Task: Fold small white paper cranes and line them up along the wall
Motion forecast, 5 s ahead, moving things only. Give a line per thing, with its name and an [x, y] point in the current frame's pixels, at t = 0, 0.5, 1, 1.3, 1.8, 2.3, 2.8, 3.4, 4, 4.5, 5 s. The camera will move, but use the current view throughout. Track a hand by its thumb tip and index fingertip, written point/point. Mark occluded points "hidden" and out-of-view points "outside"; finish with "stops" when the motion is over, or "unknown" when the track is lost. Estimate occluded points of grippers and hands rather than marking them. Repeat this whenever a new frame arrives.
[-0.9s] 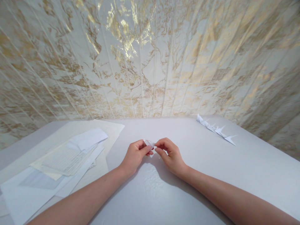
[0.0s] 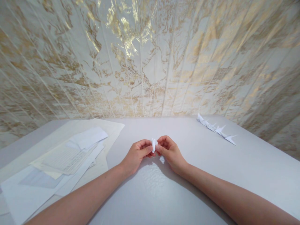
left hand: [156, 147]/[155, 148] [155, 148]/[151, 148] [152, 146]/[154, 148] [150, 144]/[154, 146] [156, 152]/[155, 146] [151, 149]/[156, 145] [150, 148]/[153, 148] [149, 146]/[149, 147] [151, 150]/[150, 153] stops
right hand: [155, 146]/[159, 144] [152, 153]/[150, 146] [153, 153]/[148, 149] [154, 151]/[148, 149] [154, 153]/[154, 148] [154, 152]/[152, 148] [153, 150]/[150, 145] [155, 148]/[156, 147] [153, 150]/[157, 148] [155, 148]/[156, 149] [154, 150]/[156, 149]

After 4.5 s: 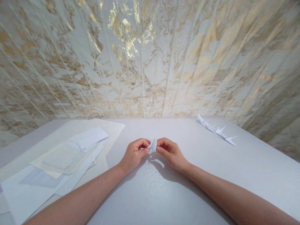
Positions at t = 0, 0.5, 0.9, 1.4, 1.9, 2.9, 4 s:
left hand: [150, 149]/[150, 151] [151, 149]/[150, 151] [151, 151]/[150, 152] [154, 153]/[154, 147] [153, 149]/[155, 148] [154, 149]/[154, 149] [154, 148]/[157, 145]
right hand: [156, 148]/[156, 149] [154, 150]/[156, 149] [154, 150]/[155, 149] [158, 149]/[156, 151] [160, 151]/[156, 153] [158, 151]/[156, 150] [162, 147]/[159, 149]

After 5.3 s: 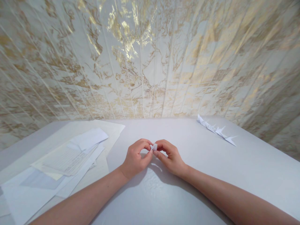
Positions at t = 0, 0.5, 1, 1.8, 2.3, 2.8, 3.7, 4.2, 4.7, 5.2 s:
small white paper crane: [154, 148] [155, 150] [154, 151] [154, 154] [152, 154] [153, 149] [152, 151] [152, 152] [154, 148] [154, 152]
left hand: [151, 150]/[150, 153] [154, 151]/[153, 148] [152, 152]/[151, 154] [153, 152]/[152, 155] [152, 152]/[151, 154] [155, 155]/[153, 150] [153, 153]/[154, 152] [155, 153]/[152, 146] [155, 152]/[147, 143] [156, 153]/[152, 155]
right hand: [155, 152]/[154, 152] [155, 149]/[156, 151] [152, 154]/[156, 152] [151, 160]/[155, 154] [151, 156]/[156, 154] [155, 150]/[157, 148] [156, 151]/[157, 153] [155, 152]/[156, 154] [152, 151]/[155, 149] [156, 156]/[159, 158]

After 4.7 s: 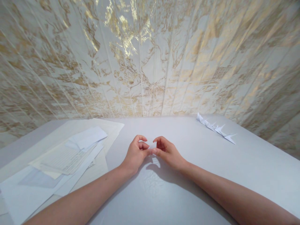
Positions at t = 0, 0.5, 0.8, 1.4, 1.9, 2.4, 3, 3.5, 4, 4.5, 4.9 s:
left hand: [154, 151]/[147, 142] [156, 151]/[151, 154] [155, 150]/[150, 152] [155, 145]/[151, 154] [161, 154]/[159, 160] [156, 146]/[153, 155] [155, 153]/[153, 157] [157, 154]/[153, 158] [152, 147]/[151, 146] [151, 148]/[151, 149] [153, 151]/[153, 150]
right hand: [152, 150]/[155, 148] [156, 154]/[159, 157] [154, 153]/[157, 154] [155, 145]/[157, 153] [155, 146]/[159, 155] [155, 146]/[157, 157] [155, 148]/[156, 156] [157, 145]/[158, 154] stops

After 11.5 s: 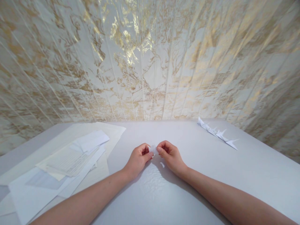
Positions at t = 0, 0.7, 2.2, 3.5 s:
left hand: [155, 153]/[151, 155] [154, 154]/[151, 157] [152, 148]/[149, 148] [155, 154]/[150, 157]
right hand: [157, 148]/[158, 151] [159, 151]/[159, 153] [152, 153]/[155, 152] [155, 155]/[158, 154]

